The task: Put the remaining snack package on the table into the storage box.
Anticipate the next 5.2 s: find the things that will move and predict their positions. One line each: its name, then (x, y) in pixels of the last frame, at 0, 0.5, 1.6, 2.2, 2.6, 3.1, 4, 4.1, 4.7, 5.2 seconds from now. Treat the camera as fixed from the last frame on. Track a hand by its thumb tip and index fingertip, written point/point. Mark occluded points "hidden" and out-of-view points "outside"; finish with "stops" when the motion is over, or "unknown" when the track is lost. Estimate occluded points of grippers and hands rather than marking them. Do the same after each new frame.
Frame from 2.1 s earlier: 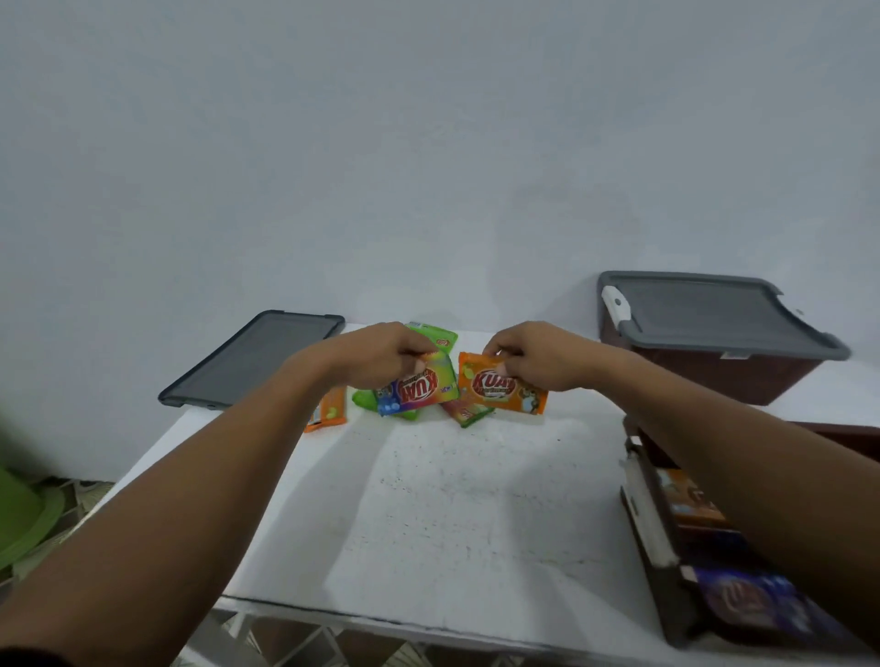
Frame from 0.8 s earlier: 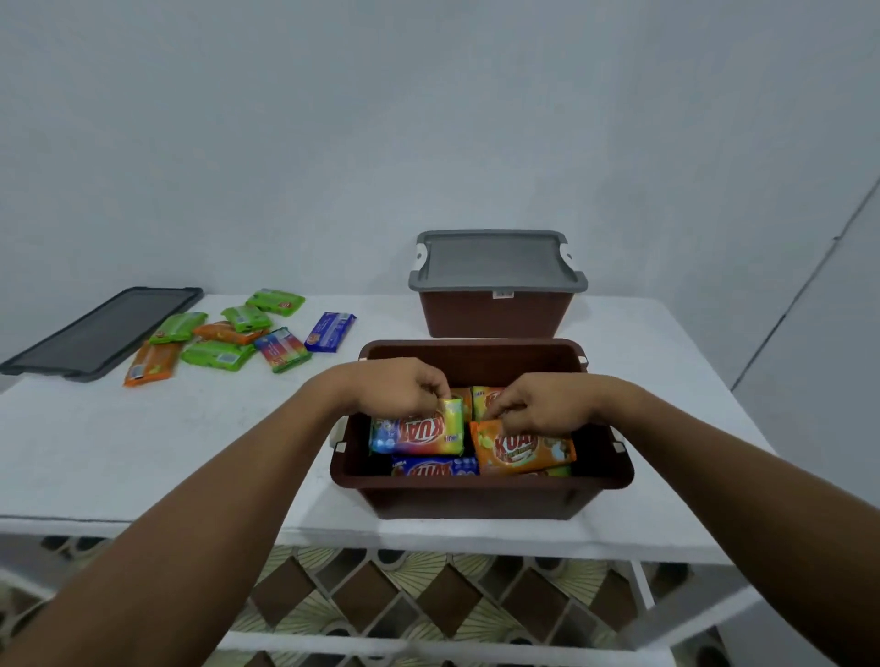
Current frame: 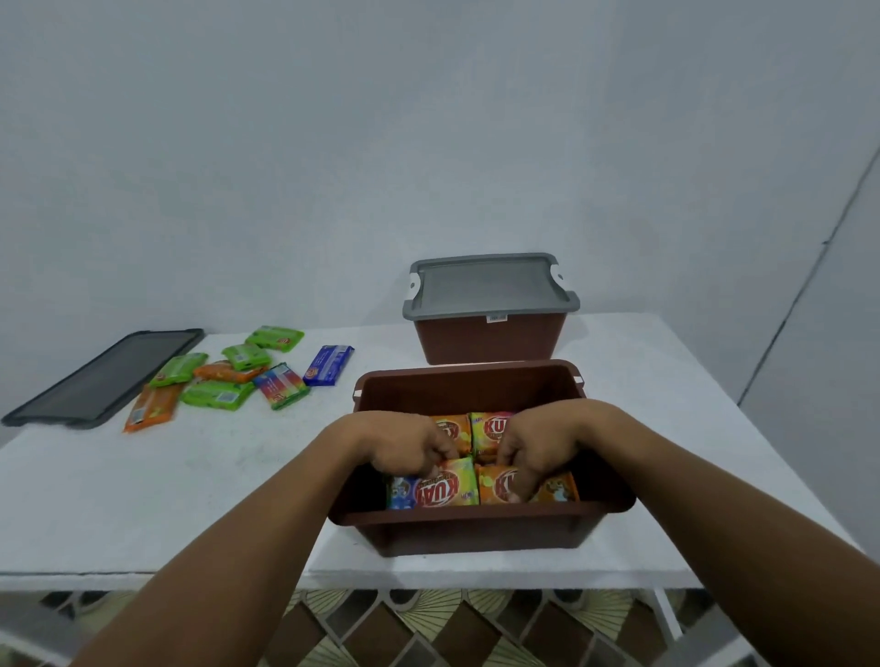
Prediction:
orange snack packet: (154, 406) (154, 406) (154, 406) (154, 406) (154, 406) (177, 415) (154, 408) (154, 409) (244, 337) (424, 369)
rainbow snack packet: (280, 385) (280, 385) (280, 385) (280, 385) (280, 385) (263, 377) (260, 388) (259, 387) (321, 338) (480, 377)
left hand: (439, 471)/(462, 466) (434, 477)/(465, 479) (456, 453)/(474, 445) (298, 375)/(299, 380) (184, 364)/(176, 374) (174, 401)/(159, 388) (146, 397)/(137, 389) (143, 402)/(134, 390) (263, 318)/(262, 312) (437, 397)/(432, 339)
right hand: (505, 493)/(498, 480) (502, 493)/(499, 492) (481, 471)/(475, 472) (306, 366)/(307, 368) (253, 369)/(249, 375) (245, 393)/(270, 378) (248, 364)/(264, 375) (248, 365)/(263, 375) (262, 339)/(309, 323) (459, 408)/(458, 353)

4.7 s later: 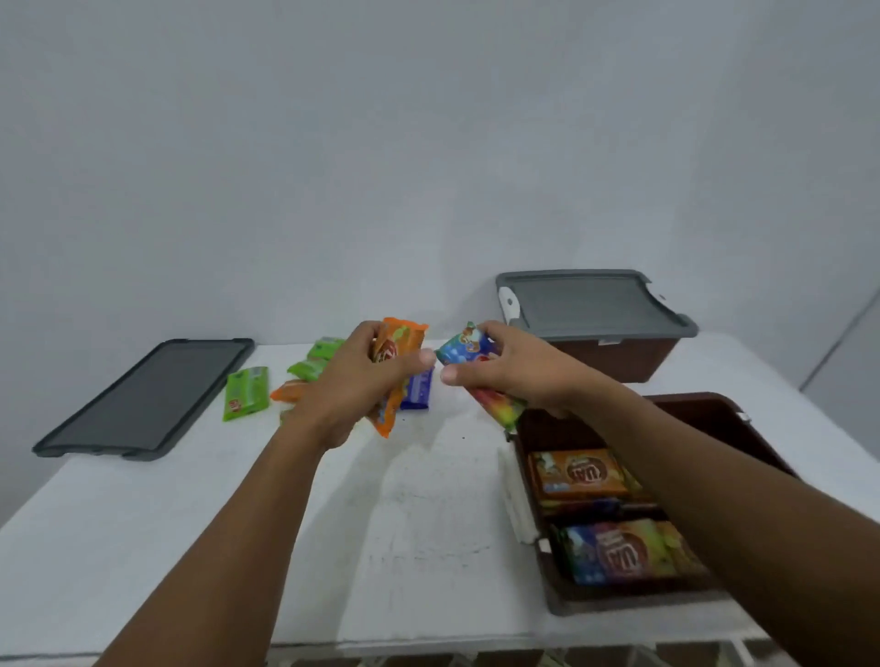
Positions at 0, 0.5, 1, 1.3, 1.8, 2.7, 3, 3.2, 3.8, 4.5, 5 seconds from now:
orange snack packet: (395, 369) (583, 404) (577, 449) (575, 461) (578, 464) (583, 463) (589, 468) (574, 463) stops
rainbow snack packet: (481, 371) (649, 416) (660, 453) (652, 462) (650, 463) (637, 461) (641, 463) (661, 460) stops
orange snack packet: (289, 393) (289, 393) (289, 393) (289, 393) (289, 393) (289, 393) (289, 393) (289, 393) (289, 393) (312, 394) (316, 373)
green snack packet: (307, 370) (307, 370) (307, 370) (307, 370) (307, 370) (307, 370) (307, 370) (307, 370) (307, 370) (325, 372) (333, 352)
left hand: (430, 350)/(408, 339) (625, 441)/(599, 373) (618, 484)/(610, 413) (612, 504)/(604, 428) (599, 487)/(596, 457) (598, 484)/(596, 470) (618, 460)/(614, 449) (581, 414)/(578, 416) (356, 378)/(362, 378) (286, 403)/(290, 385) (288, 373)/(298, 370)
right hand: (438, 376)/(458, 352) (651, 454)/(627, 389) (665, 485)/(653, 434) (660, 492)/(639, 438) (664, 490)/(646, 457) (658, 476)/(631, 454) (643, 459)/(621, 432) (587, 411)/(574, 400) (378, 373)/(363, 375) (307, 373)/(320, 359) (330, 348)/(333, 358)

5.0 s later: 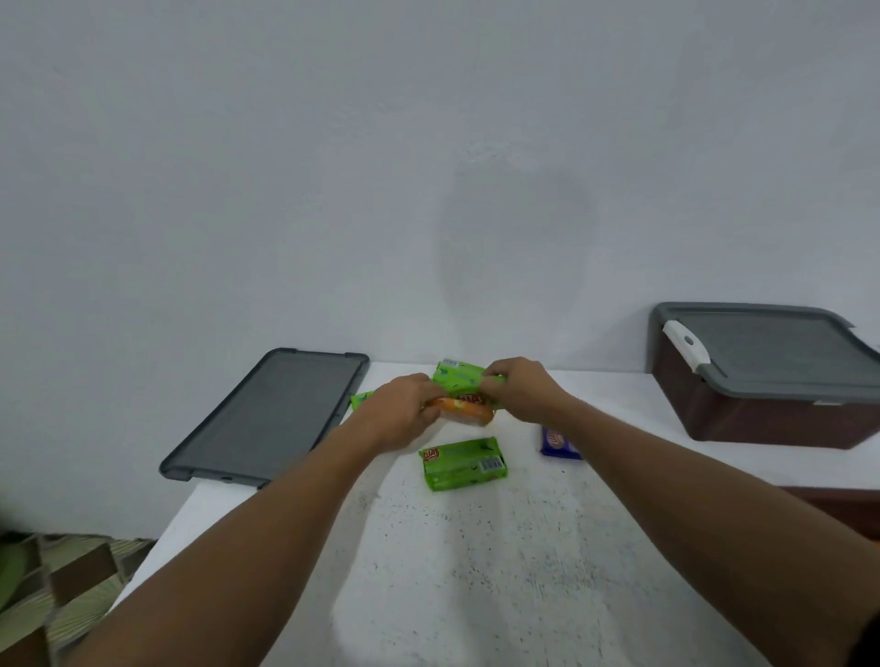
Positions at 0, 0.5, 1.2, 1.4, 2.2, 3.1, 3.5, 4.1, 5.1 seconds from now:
orange snack packet: (462, 407) (534, 387) (867, 476) outside outside outside outside outside outside
green snack packet: (474, 382) (583, 369) outside outside outside outside outside outside outside
left hand: (440, 407)/(445, 403) (515, 375)/(533, 368) outside outside outside outside outside outside (496, 444)/(506, 448)
right hand: (488, 382)/(486, 393) (605, 352)/(606, 375) outside outside outside outside outside outside (547, 445)/(535, 436)

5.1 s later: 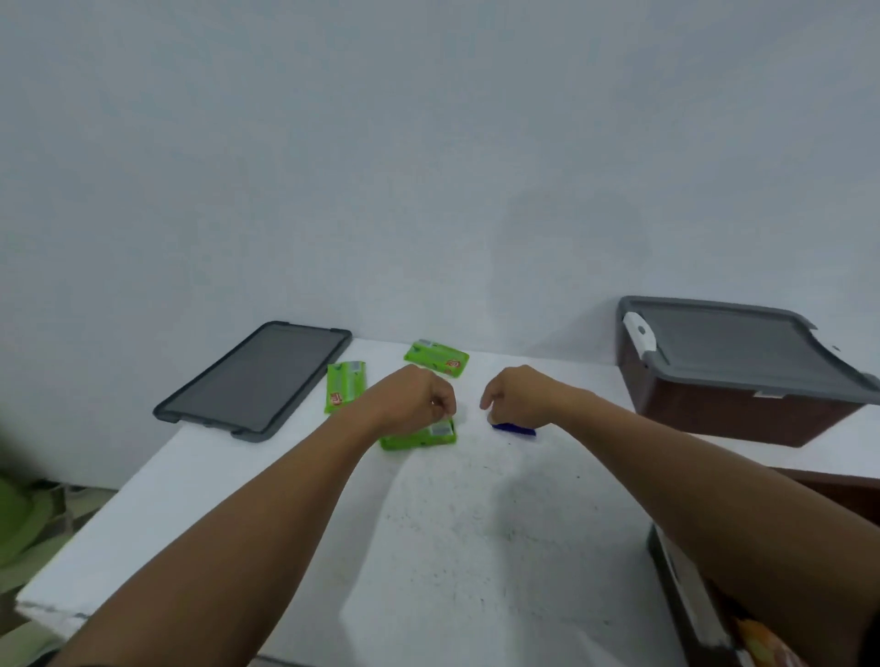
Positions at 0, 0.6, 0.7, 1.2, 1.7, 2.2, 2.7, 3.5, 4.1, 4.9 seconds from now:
green snack packet: (419, 435) (425, 428) (429, 421) (446, 382) (617, 396) (807, 508) (792, 538) (781, 545) (783, 548) (755, 533)
blue snack packet: (513, 425) (508, 408) (503, 401) (532, 378) (707, 376) (852, 506) (835, 534) (817, 537) (825, 535) hidden
left hand: (440, 408)/(450, 414) (429, 451)/(425, 414) (433, 435)/(430, 409) (472, 346)/(457, 366) (679, 414)/(649, 384) (864, 568)/(820, 500) (840, 584)/(814, 497) (805, 584)/(798, 535) (832, 555)/(837, 523) (570, 429)/(567, 428)
right hand: (490, 415)/(483, 407) (491, 412)/(516, 386) (490, 399)/(507, 390) (507, 352)/(519, 365) (685, 411)/(673, 368) outside/(826, 464) (870, 593)/(825, 478) (862, 585)/(829, 525) (865, 574)/(832, 513) (566, 434)/(557, 410)

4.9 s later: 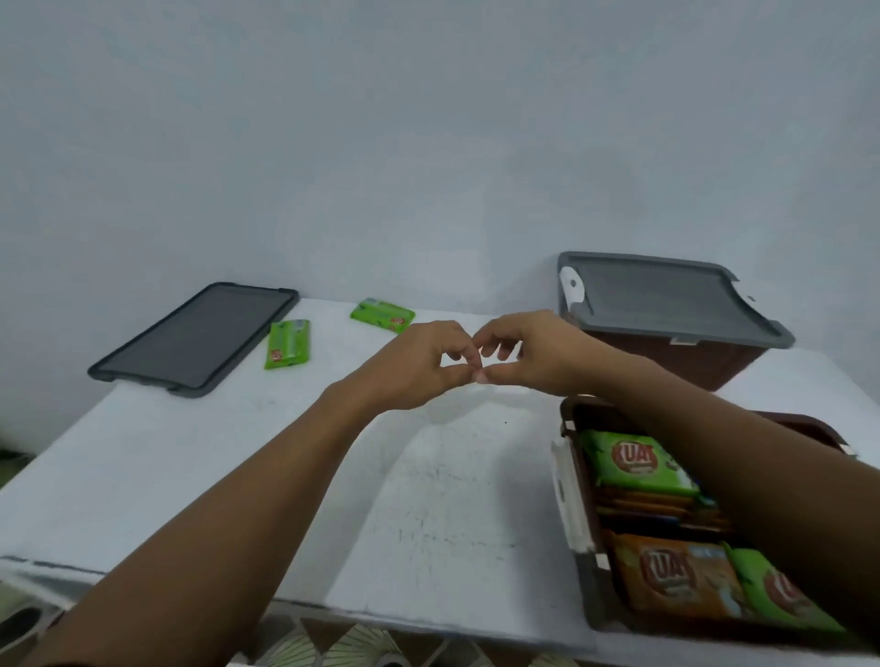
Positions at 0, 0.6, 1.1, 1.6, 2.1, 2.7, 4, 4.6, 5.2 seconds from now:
green snack packet: (287, 342) (287, 342) (303, 334) (318, 336) (402, 337) (631, 459) (660, 561) (648, 554) (654, 556)
green snack packet: (382, 315) (382, 315) (375, 314) (375, 322) (492, 326) (775, 457) (804, 581) stops
left hand: (481, 374)/(479, 372) (336, 332)/(330, 334) (323, 346)/(293, 324) (304, 318)/(309, 321) (413, 320)/(406, 320) (683, 447)/(662, 435) (735, 549)/(720, 542) (750, 601)/(676, 563) (746, 598)/(691, 563)
right hand: (475, 377)/(470, 356) (381, 322)/(384, 316) (363, 329)/(381, 301) (378, 308)/(379, 321) (492, 306)/(500, 325) (781, 425)/(755, 439) (799, 598)/(758, 564) (777, 598)/(743, 565) (773, 598)/(738, 567)

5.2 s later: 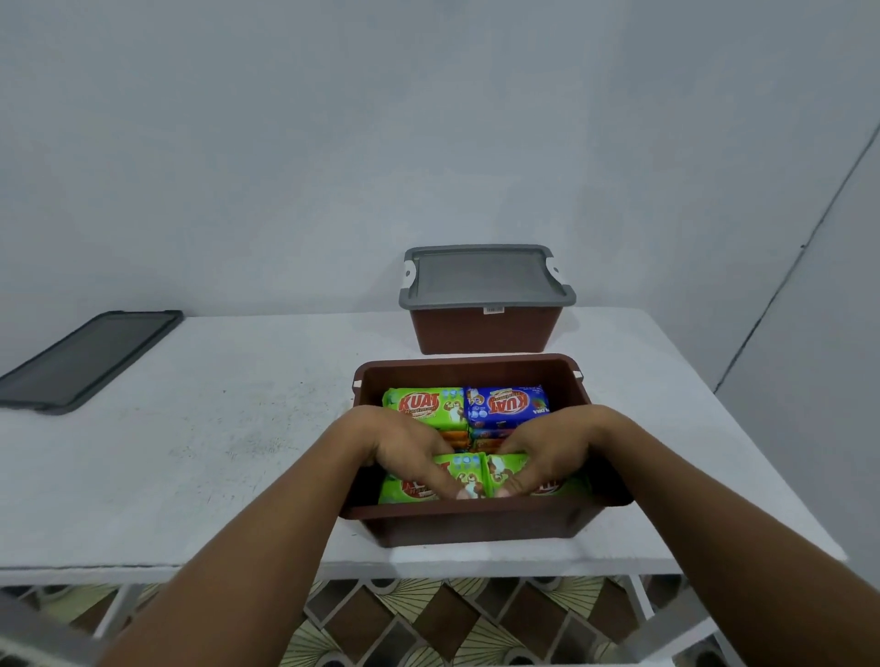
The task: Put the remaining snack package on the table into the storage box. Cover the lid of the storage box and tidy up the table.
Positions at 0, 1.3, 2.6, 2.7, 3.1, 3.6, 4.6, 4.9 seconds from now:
green snack packet: (533, 476) hidden hidden hidden hidden (478, 459) hidden hidden
gray plastic box lid: (80, 359) (80, 359) (85, 375) (86, 370) (110, 316) (209, 255) (478, 428) (476, 430)
left hand: (468, 492)/(459, 481) (65, 340)/(70, 338) (2, 401)/outside outside (8, 361)/outside (80, 331)/(90, 326) (352, 422)/(353, 400) (354, 424)/(359, 433)
right hand: (491, 490)/(497, 479) (84, 305)/(84, 304) (137, 307)/(124, 309) (146, 296)/(130, 298) (189, 260)/(176, 249) (325, 215)/(320, 215) (598, 411)/(600, 395) (610, 413)/(586, 427)

